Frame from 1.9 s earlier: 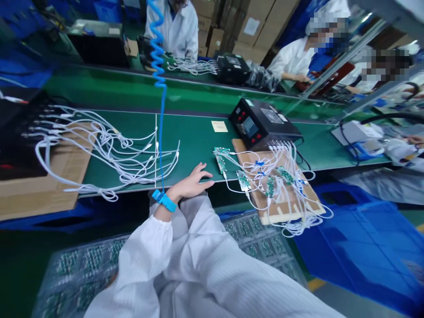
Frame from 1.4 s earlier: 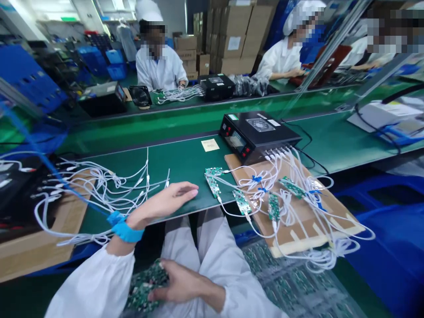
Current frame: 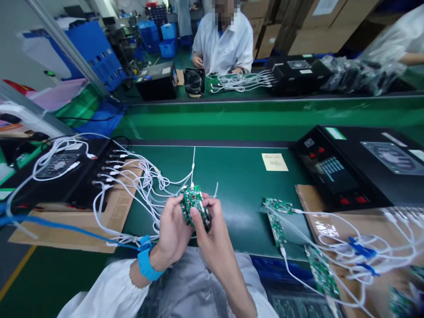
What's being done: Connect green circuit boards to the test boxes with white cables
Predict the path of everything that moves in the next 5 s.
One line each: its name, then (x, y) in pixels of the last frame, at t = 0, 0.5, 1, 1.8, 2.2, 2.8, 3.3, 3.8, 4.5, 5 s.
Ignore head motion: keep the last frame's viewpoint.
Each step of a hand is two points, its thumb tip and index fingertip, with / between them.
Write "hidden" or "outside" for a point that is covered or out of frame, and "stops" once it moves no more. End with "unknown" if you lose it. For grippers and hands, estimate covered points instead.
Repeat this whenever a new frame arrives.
bunch of green circuit boards: (194, 205) (172, 200) (195, 202) (162, 225) (140, 153) (160, 144) (169, 158) (175, 171) (164, 162) (159, 155)
gray ribbon cable: hidden hidden hidden hidden hidden hidden hidden hidden (195, 152) (175, 148)
left hand: (185, 193)/(202, 194) (167, 186)/(176, 187) (198, 193)/(197, 188) (174, 224)/(173, 235) (152, 153)/(155, 154) (173, 145)/(170, 140) (178, 172)/(177, 162) (191, 185)/(187, 170) (180, 171)/(180, 157) (173, 160)/(174, 155)
right hand: (195, 208)/(199, 204) (177, 208)/(181, 196) (197, 212)/(203, 200) (172, 224)/(167, 202) (189, 170)/(197, 170) (184, 166)/(190, 163) (187, 174)/(181, 165) (189, 197)/(186, 183) (184, 162)/(183, 161) (186, 161)/(189, 170)

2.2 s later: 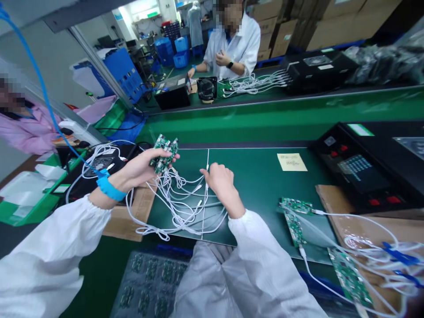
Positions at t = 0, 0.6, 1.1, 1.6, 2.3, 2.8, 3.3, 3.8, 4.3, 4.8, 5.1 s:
bunch of green circuit boards: (164, 154) (179, 147) (187, 158) (193, 169) (183, 161) (178, 156) (186, 160) (177, 146) (176, 144) (177, 141) (177, 138)
white test cable: hidden hidden hidden hidden hidden (202, 175) (202, 157) (196, 147) stops
gray ribbon cable: hidden hidden hidden hidden (210, 153) (192, 150) (201, 152) (205, 148) (206, 153) stops
left hand: (173, 154)/(176, 154) (190, 147)/(187, 143) (195, 170)/(194, 162) (207, 180)/(203, 169) (197, 169)/(196, 158) (191, 160)/(191, 156) (197, 167)/(197, 159) (191, 148)/(183, 141) (189, 140)/(182, 137) (193, 139)/(185, 140) (193, 139)/(182, 135)
right hand: (205, 169)/(211, 170) (199, 166)/(205, 164) (202, 173)/(197, 166) (205, 195)/(202, 182) (200, 162)/(199, 161) (201, 161)/(205, 170) (200, 149)/(194, 157) (197, 155)/(198, 150) (194, 154)/(194, 158) stops

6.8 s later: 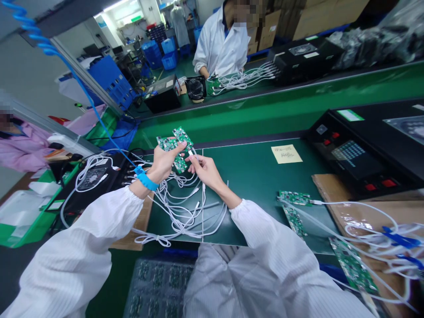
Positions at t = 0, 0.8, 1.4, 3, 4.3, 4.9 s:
bunch of green circuit boards: (173, 148) (172, 147) (169, 145) (185, 150) (185, 151) (189, 153)
green circuit board: (184, 137) (183, 136) (183, 140) (196, 145) stops
white test cable: (193, 152) (192, 152) (192, 154) (200, 158) hidden hidden
left hand: (189, 142)/(180, 140) (189, 143)/(181, 144) (182, 136)/(176, 140) (195, 150)/(192, 147) stops
right hand: (189, 155)/(185, 162) (189, 155)/(184, 162) (187, 157)/(182, 163) (199, 150)/(197, 151) stops

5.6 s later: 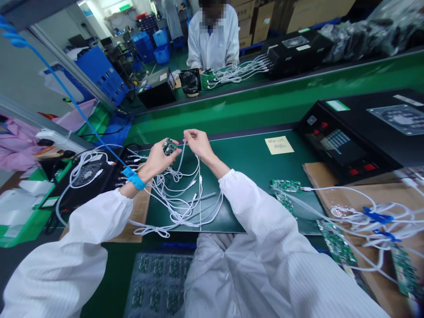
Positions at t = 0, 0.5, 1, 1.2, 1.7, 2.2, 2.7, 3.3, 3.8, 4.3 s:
bunch of green circuit boards: (170, 147) (191, 177) (179, 159) (181, 161) (174, 152) (175, 141) (174, 139) (173, 138) (177, 139) (175, 142)
green circuit board: (187, 139) (194, 146) stops
green circuit board: hidden hidden hidden hidden (177, 161) (181, 155) (182, 154) (182, 154) (185, 154) (190, 148)
white test cable: hidden hidden (192, 173) (189, 169) (190, 168) (186, 169) (186, 168) (186, 168) (187, 169) (190, 164)
gray ribbon cable: (182, 155) (184, 153) (186, 147) (186, 147) (186, 147) hidden hidden hidden hidden hidden
left hand: (183, 150)/(179, 145) (190, 187)/(192, 179) (191, 172)/(188, 167) (192, 176)/(189, 168) (184, 149)/(182, 145) (184, 142)/(180, 131) (185, 141)/(182, 129) (184, 141)/(180, 129) (191, 142)/(185, 132) (189, 148)/(181, 134)
right hand: (183, 131)/(183, 134) (188, 139)/(190, 135) (189, 174)/(193, 178) (183, 167)/(187, 166) (187, 166)/(187, 165) (184, 167)/(184, 167) (183, 167)/(184, 168) (184, 168)/(183, 167) (185, 168)/(183, 168) (187, 162)/(187, 163)

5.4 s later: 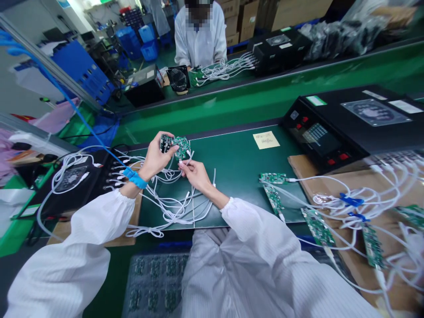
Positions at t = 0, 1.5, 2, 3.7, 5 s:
right hand: (177, 163)/(178, 166) (186, 156)/(184, 149) (180, 152)/(177, 149) (191, 140)/(178, 150) (183, 150)/(182, 145)

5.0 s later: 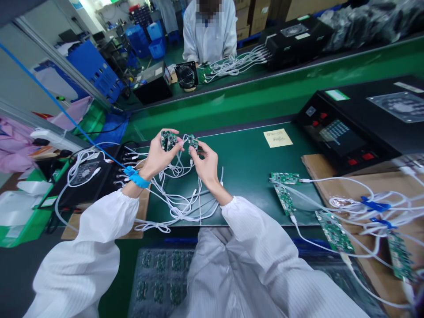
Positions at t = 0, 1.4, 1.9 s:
bunch of green circuit boards: (169, 140) (179, 146) (174, 142)

